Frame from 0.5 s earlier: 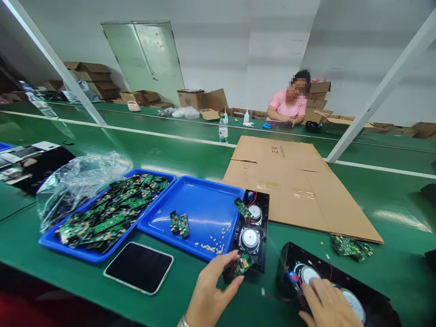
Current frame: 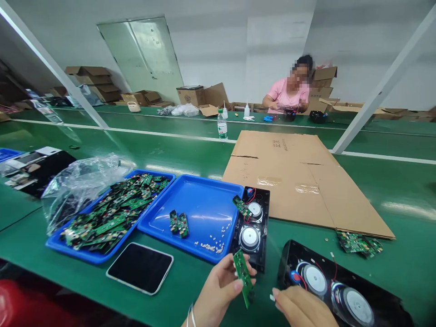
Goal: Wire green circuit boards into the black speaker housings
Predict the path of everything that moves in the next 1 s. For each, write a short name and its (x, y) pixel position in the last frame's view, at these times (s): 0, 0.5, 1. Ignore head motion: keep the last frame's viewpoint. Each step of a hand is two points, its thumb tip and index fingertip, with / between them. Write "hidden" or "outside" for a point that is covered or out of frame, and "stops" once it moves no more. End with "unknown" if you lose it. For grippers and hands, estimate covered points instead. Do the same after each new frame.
green circuit board: (243, 276) (266, 296) (262, 279)
left hand: (246, 282)/(247, 259) (267, 315)/(280, 286) (262, 276)/(267, 270)

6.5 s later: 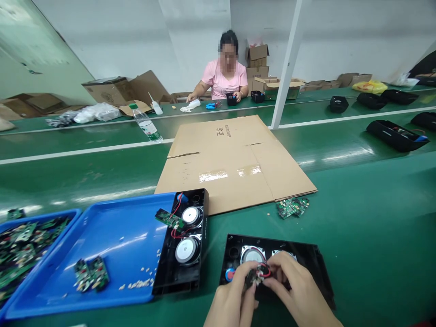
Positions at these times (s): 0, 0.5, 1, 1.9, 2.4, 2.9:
green circuit board: (256, 275) (251, 277) (245, 280) (259, 271) (261, 282) (249, 268)
right hand: (268, 271)/(266, 273) (263, 278)/(258, 273) (281, 256)/(274, 255) (275, 276)/(270, 286) (272, 278)/(262, 271) (280, 289)/(281, 249)

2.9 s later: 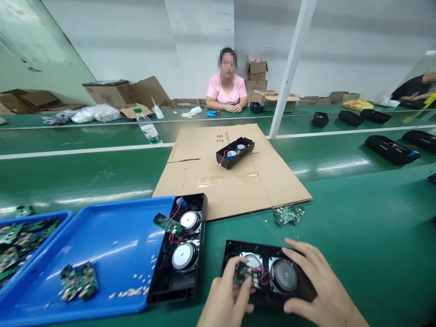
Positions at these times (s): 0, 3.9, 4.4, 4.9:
black speaker housing: (235, 153) hidden (275, 279) (275, 279)
green circuit board: (69, 282) (121, 282) (201, 296) (202, 299)
left hand: (256, 278)/(249, 265) (96, 271)/(103, 273) (200, 292)/(206, 284) (203, 292)/(211, 280)

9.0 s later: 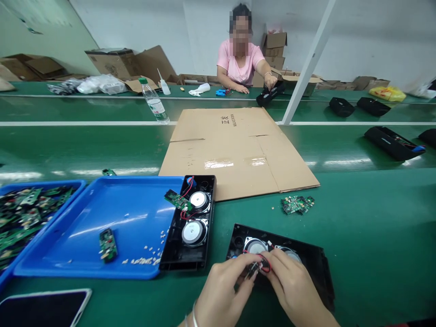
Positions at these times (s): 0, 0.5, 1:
green circuit board: (250, 271) (248, 259) (256, 259)
left hand: (249, 272)/(265, 265) (251, 261)/(249, 253) (259, 265)/(257, 259)
right hand: (267, 262)/(257, 261) (281, 257)/(275, 258) (276, 260)/(268, 268)

